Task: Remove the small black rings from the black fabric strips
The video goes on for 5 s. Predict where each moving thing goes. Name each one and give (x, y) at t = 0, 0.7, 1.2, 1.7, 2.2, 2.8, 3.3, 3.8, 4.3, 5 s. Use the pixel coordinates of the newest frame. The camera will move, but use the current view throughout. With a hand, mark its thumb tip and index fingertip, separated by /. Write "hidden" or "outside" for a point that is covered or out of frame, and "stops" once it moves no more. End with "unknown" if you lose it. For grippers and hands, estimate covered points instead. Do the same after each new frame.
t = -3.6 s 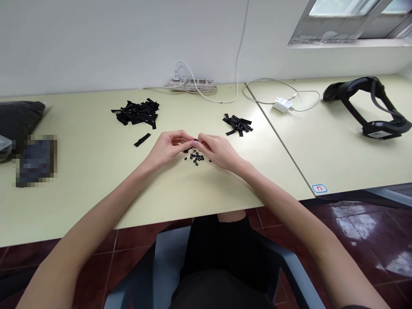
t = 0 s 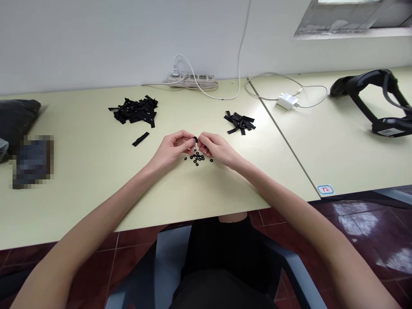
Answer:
black fabric strip: (195, 139) (191, 133) (195, 137) (196, 138) (200, 126) hidden hidden hidden hidden hidden
black fabric strip: hidden hidden hidden hidden hidden hidden (147, 126) (189, 138) (190, 134) (201, 126)
left hand: (201, 140)/(197, 143) (195, 134)/(193, 137) (200, 139)/(198, 145) (193, 135)/(191, 134) (188, 135)/(187, 133) (173, 131)/(179, 129) (152, 134)/(153, 131) (191, 131)/(186, 128) (189, 121)/(185, 129) (193, 128)/(192, 135)
right hand: (199, 137)/(203, 148) (199, 140)/(196, 136) (200, 136)/(200, 140) (200, 141)/(196, 143) (208, 126)/(209, 129) (256, 105)/(252, 105) (237, 114)/(229, 114) (195, 143)/(195, 141) (196, 141)/(194, 136) (211, 116)/(207, 124)

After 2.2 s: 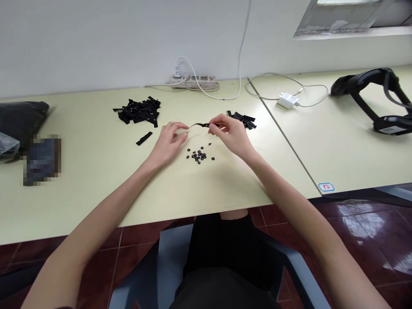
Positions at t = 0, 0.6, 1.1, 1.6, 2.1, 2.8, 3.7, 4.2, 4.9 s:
black fabric strip: hidden hidden (151, 126) (191, 137) (193, 132) (203, 125) (196, 135) (193, 136) (193, 139)
left hand: (190, 134)/(190, 132) (176, 131)/(182, 129) (155, 134)/(156, 131) (193, 130)/(188, 127) (191, 119)/(187, 128) (195, 126)/(195, 133) (199, 135)/(197, 134) (200, 135)/(198, 140) (203, 138)/(202, 143)
right hand: (210, 125)/(211, 128) (257, 104)/(253, 105) (238, 113)/(231, 114) (198, 141)/(197, 139) (199, 139)/(196, 135) (212, 115)/(209, 123) (202, 136)/(203, 137) (198, 139)/(205, 144) (201, 135)/(205, 149)

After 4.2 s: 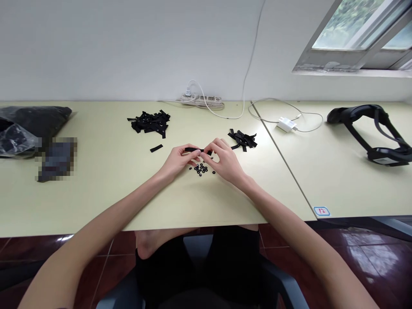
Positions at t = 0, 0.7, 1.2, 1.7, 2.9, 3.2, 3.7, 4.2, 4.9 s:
black fabric strip: (198, 150) (197, 154) (198, 154) (195, 147) (198, 156) (205, 158) (201, 157) (206, 157) (241, 128)
left hand: (204, 151)/(201, 154) (207, 154)/(205, 157) (206, 153)/(206, 158) (199, 148)/(196, 149) (200, 158)/(200, 160) stops
right hand: (202, 153)/(208, 159) (204, 150)/(207, 164) (205, 146)/(209, 162) (200, 160)/(203, 167) (200, 160)/(205, 160) (202, 160)/(202, 159) (203, 159)/(202, 158) (204, 159)/(202, 160) (244, 127)/(248, 128)

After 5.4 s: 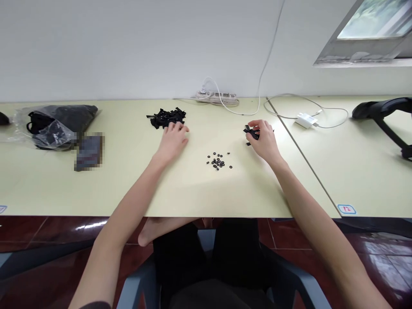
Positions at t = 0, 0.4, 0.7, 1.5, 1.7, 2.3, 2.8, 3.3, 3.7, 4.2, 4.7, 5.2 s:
black fabric strip: (178, 141) (179, 140) (187, 135) (214, 135) (214, 135) (220, 138) (219, 142) (219, 138) (223, 140) (226, 141) (222, 139) (223, 144)
left hand: (188, 139)/(191, 136) (179, 142)/(177, 143) (188, 137)/(188, 139) (213, 130)/(207, 129) (213, 131)/(206, 129) (218, 135)/(209, 135) (216, 139)/(208, 133) (215, 141)/(209, 135) (222, 146)/(221, 143) (227, 149)/(223, 143) (223, 143)/(220, 143) (226, 146)/(224, 149)
right hand: (250, 135)/(249, 128) (241, 138)/(237, 136) (235, 141)/(231, 140) (222, 147)/(221, 151) (221, 149)/(220, 154) (228, 134)/(216, 153) (221, 143)/(219, 152) (219, 147)/(220, 147) (221, 144)/(221, 146) (221, 143)/(227, 148) (221, 142)/(226, 144) (221, 144)/(226, 152)

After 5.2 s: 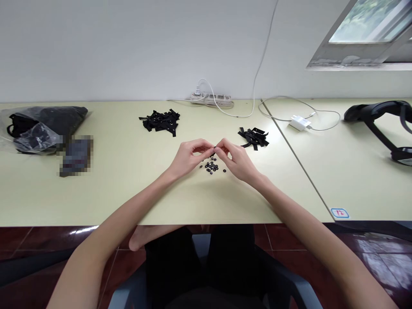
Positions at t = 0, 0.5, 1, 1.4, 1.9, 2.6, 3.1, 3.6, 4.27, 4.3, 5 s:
black fabric strip: (214, 149) (216, 155) (214, 153) (215, 157) (215, 159) (211, 149) (207, 142) (210, 146) (212, 151) (212, 151) (238, 132)
left hand: (218, 151)/(216, 153) (220, 155)/(219, 157) (219, 154)/(216, 157) (219, 157)/(216, 161) (218, 159)/(216, 165) (215, 151)/(212, 152) (210, 146)/(207, 142) (211, 151)/(211, 144) (212, 152)/(210, 145) (212, 152)/(210, 145) (202, 147)/(203, 144)
right hand: (214, 148)/(220, 156) (217, 149)/(225, 158) (216, 150)/(222, 158) (216, 154)/(225, 161) (217, 156)/(225, 163) (222, 145)/(220, 154) (228, 146)/(223, 150) (217, 152)/(213, 147) (217, 152)/(216, 154) (217, 153)/(216, 155) (242, 134)/(240, 134)

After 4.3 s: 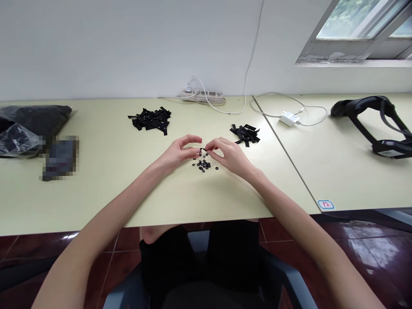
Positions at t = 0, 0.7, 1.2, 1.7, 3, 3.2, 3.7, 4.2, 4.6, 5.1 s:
black fabric strip: (203, 149) (230, 129) hidden hidden hidden hidden hidden hidden hidden hidden
black fabric strip: hidden hidden hidden (167, 131) (206, 151) (205, 152) (206, 153) (205, 155) (206, 154) (199, 143)
left hand: (203, 150)/(201, 143) (194, 145)/(195, 142) (166, 135)/(167, 130) (172, 131)/(173, 131) (210, 151)/(206, 153) (210, 152)/(205, 154) (210, 153)/(205, 155) (209, 155)/(205, 157) (210, 154)/(205, 156) (201, 143)/(197, 144)
right hand: (209, 151)/(208, 153) (233, 132)/(231, 131) (251, 128)/(250, 123) (226, 137)/(221, 137) (208, 148)/(213, 157) (208, 150)/(213, 158) (207, 151)/(212, 159) (206, 152)/(214, 159) (207, 150)/(215, 158) (208, 155)/(210, 162)

